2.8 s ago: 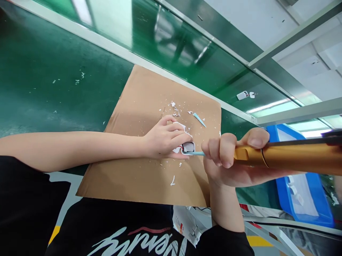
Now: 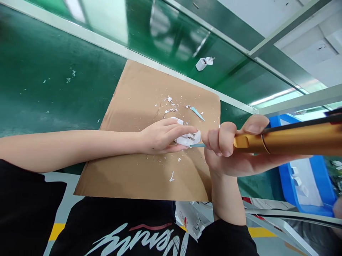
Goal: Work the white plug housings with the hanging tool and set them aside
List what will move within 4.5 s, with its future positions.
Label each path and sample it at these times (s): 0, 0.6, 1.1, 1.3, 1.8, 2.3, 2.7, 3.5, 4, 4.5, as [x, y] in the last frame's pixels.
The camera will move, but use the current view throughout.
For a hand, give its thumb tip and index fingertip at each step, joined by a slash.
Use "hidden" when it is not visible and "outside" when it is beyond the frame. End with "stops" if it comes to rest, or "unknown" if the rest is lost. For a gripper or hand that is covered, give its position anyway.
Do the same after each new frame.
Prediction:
gold hanging glue dispenser with blue nozzle: [283, 140] [283, 141] [283, 141] [283, 141] [288, 138] [318, 129] outside outside [333, 140] [315, 146]
white plug housing: [190, 139] [189, 140] [189, 140] [189, 139] [184, 135] [172, 55] [160, 54] stops
white plug housing: [202, 64] [202, 64] [202, 64] [202, 64] [202, 64] [202, 64] [162, 12] [182, 128] [182, 136] [184, 142]
left hand: [186, 143]/[197, 132] [186, 144]/[198, 133] [185, 144]/[197, 133] [185, 145]/[196, 134] [178, 138]/[192, 130] [174, 65]/[167, 53] [165, 33]/[153, 38] [170, 132]/[179, 133] [176, 137]/[187, 130] [183, 149]/[177, 145]
right hand: [337, 154]/[248, 140] [323, 149]/[248, 138] [325, 153]/[243, 136] [338, 158]/[248, 137] [330, 147]/[249, 136] [323, 140]/[249, 125] [312, 140]/[253, 124] [312, 137]/[253, 119] [334, 160]/[248, 137] [333, 160]/[246, 143]

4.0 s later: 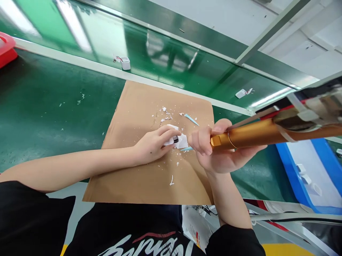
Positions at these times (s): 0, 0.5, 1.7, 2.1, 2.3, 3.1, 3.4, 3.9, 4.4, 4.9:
gold hanging glue dispenser with blue nozzle: [273, 129] [260, 134] [255, 134] [254, 134] [255, 133] [258, 134] stops
white plug housing: [174, 139] [177, 145] stops
left hand: [172, 142]/[180, 135] [178, 152]/[173, 149] [181, 155]/[174, 151] [180, 154]/[176, 150] [176, 150]/[179, 148] [176, 151]/[187, 138] [176, 151]/[186, 138] stops
right hand: [284, 144]/[216, 133] [280, 144]/[214, 138] [272, 147]/[218, 140] [278, 145]/[215, 138] [278, 145]/[216, 137] [287, 150]/[221, 138] [278, 148]/[219, 138] [281, 149]/[219, 136] [281, 148]/[221, 137] [287, 151]/[219, 137]

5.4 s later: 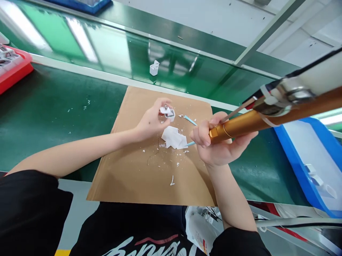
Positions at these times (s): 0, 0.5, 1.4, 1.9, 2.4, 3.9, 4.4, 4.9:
gold hanging glue dispenser with blue nozzle: [270, 111] [309, 91] [283, 106] [253, 126] [240, 127] stops
white plug housing: [168, 113] [167, 76] [156, 67] stops
white plug housing: [154, 69] [154, 69] [182, 130] [175, 135] [174, 140] [172, 140] stops
left hand: [169, 118]/[172, 102] [167, 75]/[170, 65] [171, 128]/[177, 126] [174, 141]/[181, 134] [181, 147]/[183, 140] [184, 152]/[182, 140] [183, 152]/[183, 140] [181, 149]/[183, 140]
right hand: [259, 127]/[212, 125] [262, 124]/[217, 125] [257, 124]/[214, 125] [277, 137]/[210, 127] [260, 129]/[209, 131] [261, 129]/[214, 134] [272, 134]/[213, 132] [271, 136]/[211, 131]

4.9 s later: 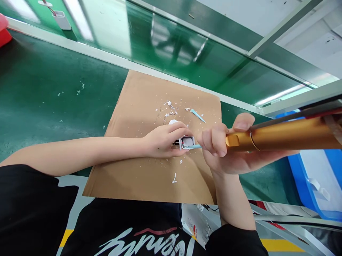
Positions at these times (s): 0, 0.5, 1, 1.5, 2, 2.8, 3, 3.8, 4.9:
gold hanging glue dispenser with blue nozzle: [281, 135] [282, 135] [283, 134] [286, 134] [286, 134] [291, 131] [317, 121] outside outside
white plug housing: [186, 142] [190, 142] hidden hidden hidden [194, 143] [187, 109] [161, 22] [161, 22]
white folded tissue: [174, 122] [174, 122] [174, 122] [174, 122] [174, 122] [174, 122] [174, 122] [174, 122] [187, 145]
left hand: [187, 148]/[191, 138] [184, 146]/[191, 134] [187, 147]/[193, 136] [186, 148]/[193, 135] [187, 148]/[192, 136] [179, 143]/[190, 134] [175, 113]/[180, 102] [176, 101]/[180, 98] [188, 140]/[186, 140]
right hand: [323, 149]/[241, 136] [326, 149]/[242, 137] [326, 151]/[242, 137] [319, 151]/[243, 136] [317, 153]/[243, 136] [313, 148]/[236, 125] [319, 147]/[240, 121] [300, 130]/[241, 117] [302, 130]/[237, 120]

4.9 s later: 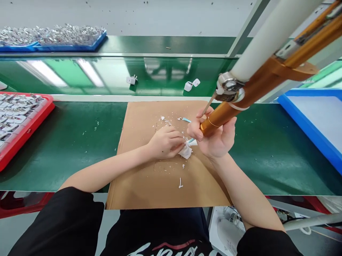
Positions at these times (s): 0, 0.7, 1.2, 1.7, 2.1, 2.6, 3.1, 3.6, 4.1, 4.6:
gold hanging glue dispenser with blue nozzle: [256, 78] [256, 58] [268, 58] [242, 113] [221, 115] [215, 119] [214, 121] [215, 121] [213, 119] [225, 116]
white plug housing: [189, 86] [190, 105] [191, 122] [172, 143] [166, 148] [164, 147] [163, 147] [164, 147] [164, 146] [153, 134]
white folded tissue: [185, 150] [179, 143] stops
right hand: [237, 113]/[200, 118] [234, 114]/[201, 120] [244, 110]/[208, 114] [250, 123]/[204, 125] [236, 116]/[193, 127] [254, 122]/[187, 129] [246, 125]/[193, 129] [244, 126]/[193, 129] [244, 122]/[191, 128] [248, 127]/[193, 127]

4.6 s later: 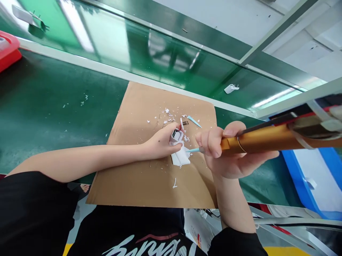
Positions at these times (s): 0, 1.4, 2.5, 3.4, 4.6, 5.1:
gold hanging glue dispenser with blue nozzle: [278, 137] [251, 136] [271, 134] [250, 141] [251, 140] [272, 132]
white plug housing: [177, 136] [180, 139] [178, 145] [181, 147] [181, 146] [173, 111]
left hand: [180, 144]/[182, 136] [187, 151]/[185, 140] [186, 153]/[181, 142] [188, 155]/[183, 143] [189, 153]/[182, 143] [174, 117]/[176, 104]
right hand: [300, 156]/[228, 138] [284, 143]/[222, 128] [287, 149]/[221, 133] [269, 140]/[226, 140] [289, 145]/[221, 138] [283, 142]/[228, 132]

